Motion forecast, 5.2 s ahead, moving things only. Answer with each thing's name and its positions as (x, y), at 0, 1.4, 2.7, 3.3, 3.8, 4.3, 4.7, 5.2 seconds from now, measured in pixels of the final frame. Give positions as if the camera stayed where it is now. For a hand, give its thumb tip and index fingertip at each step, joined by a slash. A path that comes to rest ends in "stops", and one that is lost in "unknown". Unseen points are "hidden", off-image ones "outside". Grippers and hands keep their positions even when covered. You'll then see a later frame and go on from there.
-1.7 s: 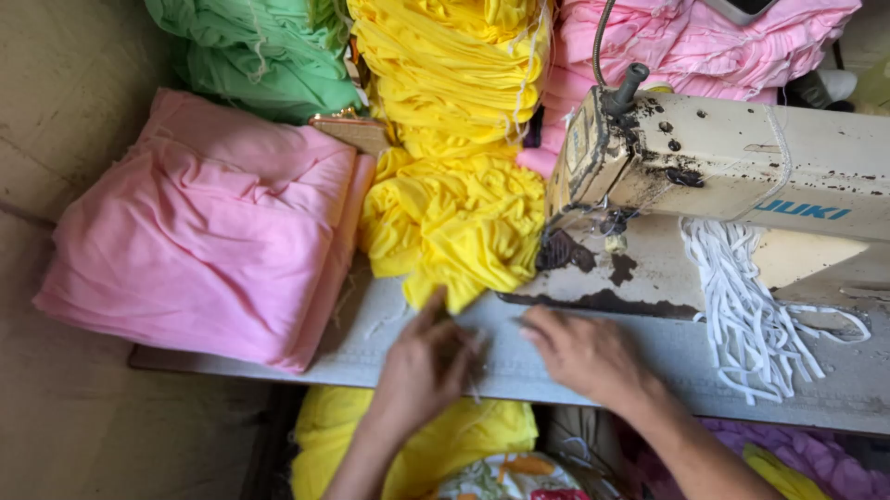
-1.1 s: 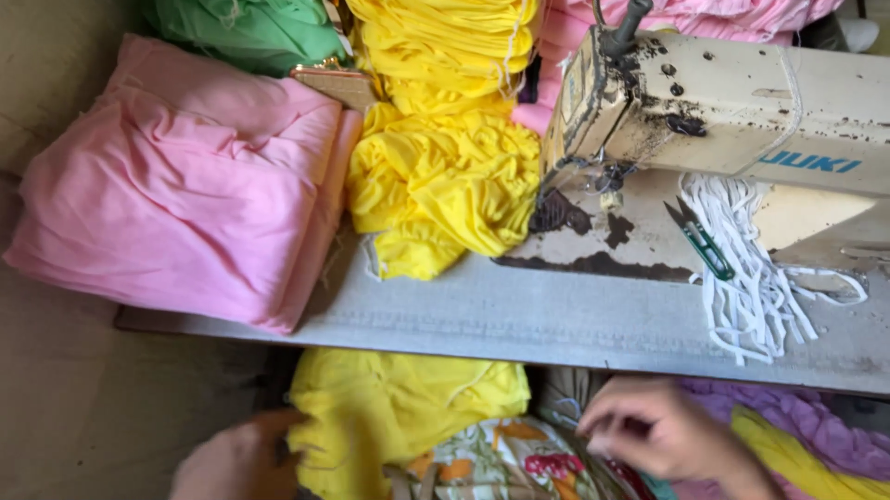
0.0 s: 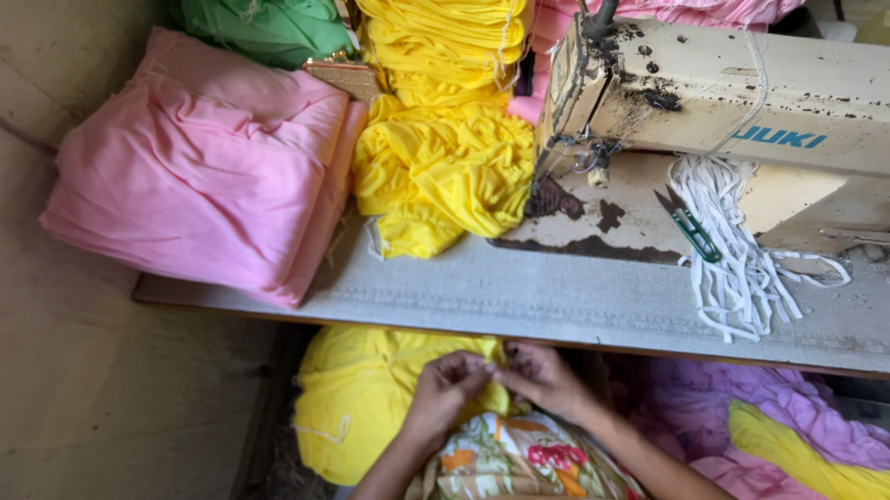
yellow fabric garment: (438, 364) (530, 293) (527, 275) stops
white elastic strip: hidden hidden (726, 221) (529, 276) (485, 242) (520, 320) (515, 323) (538, 287)
left hand: (491, 369)/(490, 368) (520, 197)/(522, 193) (474, 273)/(483, 253) (461, 278)/(477, 276) (347, 234)/(347, 226) (514, 272)/(517, 242) (528, 271)/(531, 249) (542, 223)/(548, 213)
right hand: (495, 376)/(491, 360) (557, 205)/(564, 200) (723, 215)/(732, 215) (588, 284)/(572, 276) (629, 260)/(628, 239) (552, 281)/(543, 275) (526, 281)/(530, 271) (550, 233)/(547, 227)

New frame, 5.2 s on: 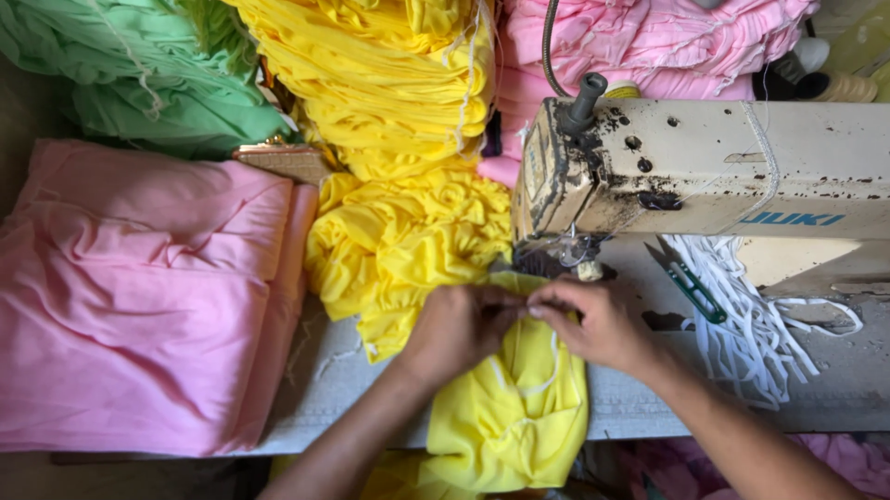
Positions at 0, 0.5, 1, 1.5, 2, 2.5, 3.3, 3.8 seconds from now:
green thread snips: (691, 286) (691, 286) (691, 286) (691, 286) (691, 286) (691, 286) (680, 260) (559, 276)
yellow fabric garment: (510, 392) (510, 383) (510, 382) (510, 369) (511, 374) (526, 384) (463, 362) (464, 365)
white elastic strip: (526, 392) (514, 366) (513, 361) (510, 325) (518, 319) (509, 308) (494, 289) (507, 295)
left hand: (521, 319)/(527, 305) (513, 292)/(510, 282) (507, 293)/(511, 278) (493, 283)/(504, 277) (506, 276)/(510, 277) (565, 311)/(529, 258) (492, 294)/(503, 288) (497, 302)/(525, 287)
right hand: (531, 319)/(527, 313) (526, 295)/(524, 287) (531, 305)/(517, 299) (547, 291)/(526, 289) (552, 289)/(537, 276) (833, 314)/(830, 296) (699, 262)/(699, 261) (555, 287)/(564, 282)

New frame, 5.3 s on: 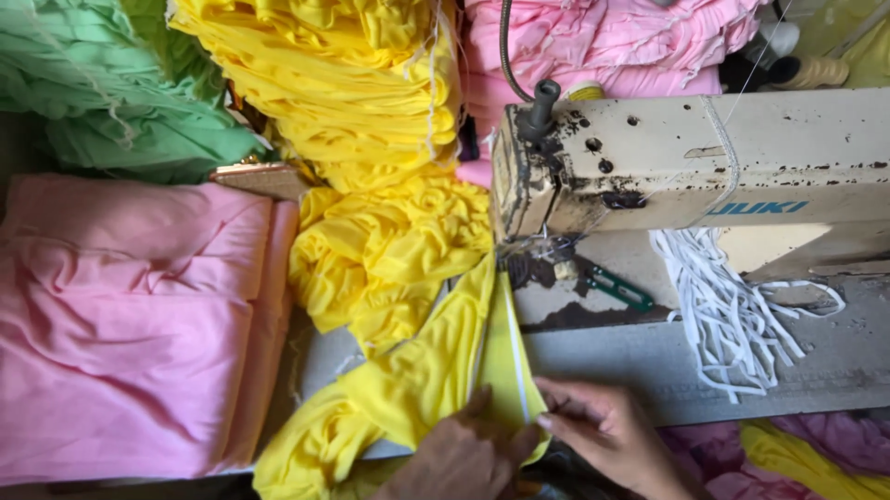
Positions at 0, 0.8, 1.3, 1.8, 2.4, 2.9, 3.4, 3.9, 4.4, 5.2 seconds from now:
yellow fabric garment: (424, 372) (437, 367) (421, 353) (468, 378) (439, 374) (465, 369) (425, 341) (458, 377) (437, 368) (449, 362)
white elastic strip: (517, 354) (498, 356) (493, 299) (523, 363) (509, 373) (497, 381) (479, 301) (499, 326) (516, 348) (495, 371)
left hand: (531, 476)/(537, 427) (490, 313)/(512, 295) (439, 327)/(444, 300) (504, 311)/(493, 308) (535, 484)/(525, 462) (495, 341)/(516, 321) (455, 326)/(458, 310) (517, 321)/(503, 303) (536, 475)/(544, 435) (499, 330)/(506, 313)
right hand: (541, 421)/(525, 380) (526, 372)/(511, 366) (505, 316)/(490, 298) (522, 441)/(539, 440) (546, 437)/(524, 421) (522, 400)/(513, 396) (504, 302)/(491, 294) (500, 445)/(504, 434) (539, 423)/(525, 392) (519, 388)/(507, 385)

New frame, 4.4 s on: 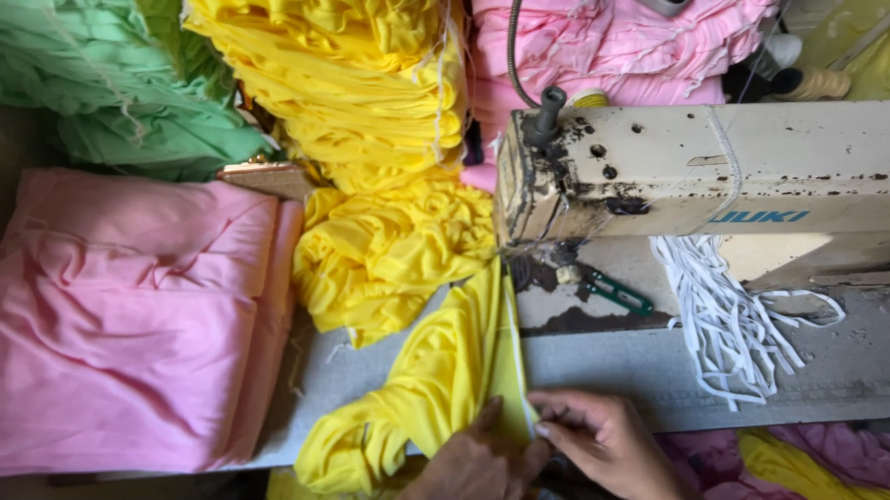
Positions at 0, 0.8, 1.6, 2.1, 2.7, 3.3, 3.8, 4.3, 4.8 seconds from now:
yellow fabric garment: (438, 372) (451, 368) (440, 325) (444, 362) (427, 327) (437, 349) (435, 339) (431, 336) (423, 330)
white elastic strip: (517, 354) (496, 377) (509, 327) hidden hidden hidden hidden hidden hidden
left hand: (534, 482)/(543, 442) (501, 335)/(508, 319) (529, 422)/(496, 405) (540, 483)/(533, 455) (506, 342)/(518, 318) (504, 453)/(503, 456) (482, 385)/(525, 349) (486, 308)/(514, 292) (481, 305)/(508, 299)
right hand: (539, 429)/(525, 398) (519, 394)/(508, 391) (514, 451)/(518, 435) (543, 447)/(523, 428) (528, 392)/(516, 389) (528, 449)/(516, 430) (530, 479)/(521, 455) (514, 389)/(505, 378) (512, 355)/(499, 342)

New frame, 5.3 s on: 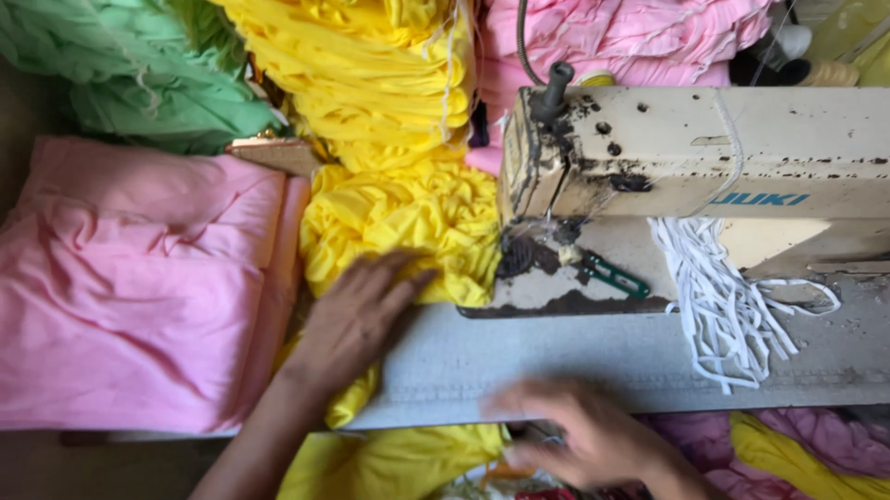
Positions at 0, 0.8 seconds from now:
yellow fabric garment: (403, 278) (361, 320)
left hand: (409, 306)/(434, 270) (476, 444)/(481, 444)
right hand: (507, 452)/(483, 416) (485, 469)/(487, 420)

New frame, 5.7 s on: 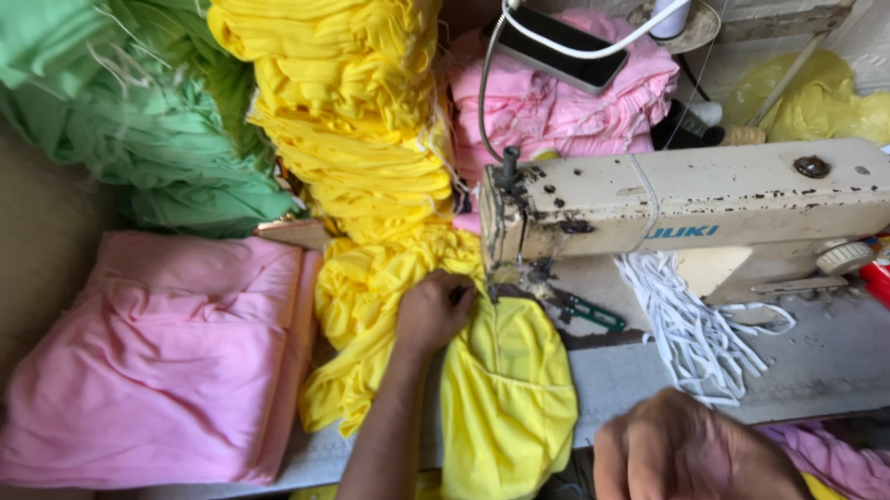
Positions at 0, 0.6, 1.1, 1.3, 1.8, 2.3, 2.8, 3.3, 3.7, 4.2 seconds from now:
white elastic strip: hidden hidden hidden hidden hidden (711, 349) (661, 352) (487, 402) (427, 382) (486, 407)
left hand: (471, 295)/(473, 289) (472, 296)/(471, 286) (470, 296)/(472, 288) (475, 296)/(475, 288) (473, 300)/(474, 289) (486, 374)/(487, 357) (497, 417)/(501, 388) (400, 445)/(418, 421) (303, 412)/(283, 421) (377, 390)/(388, 392)

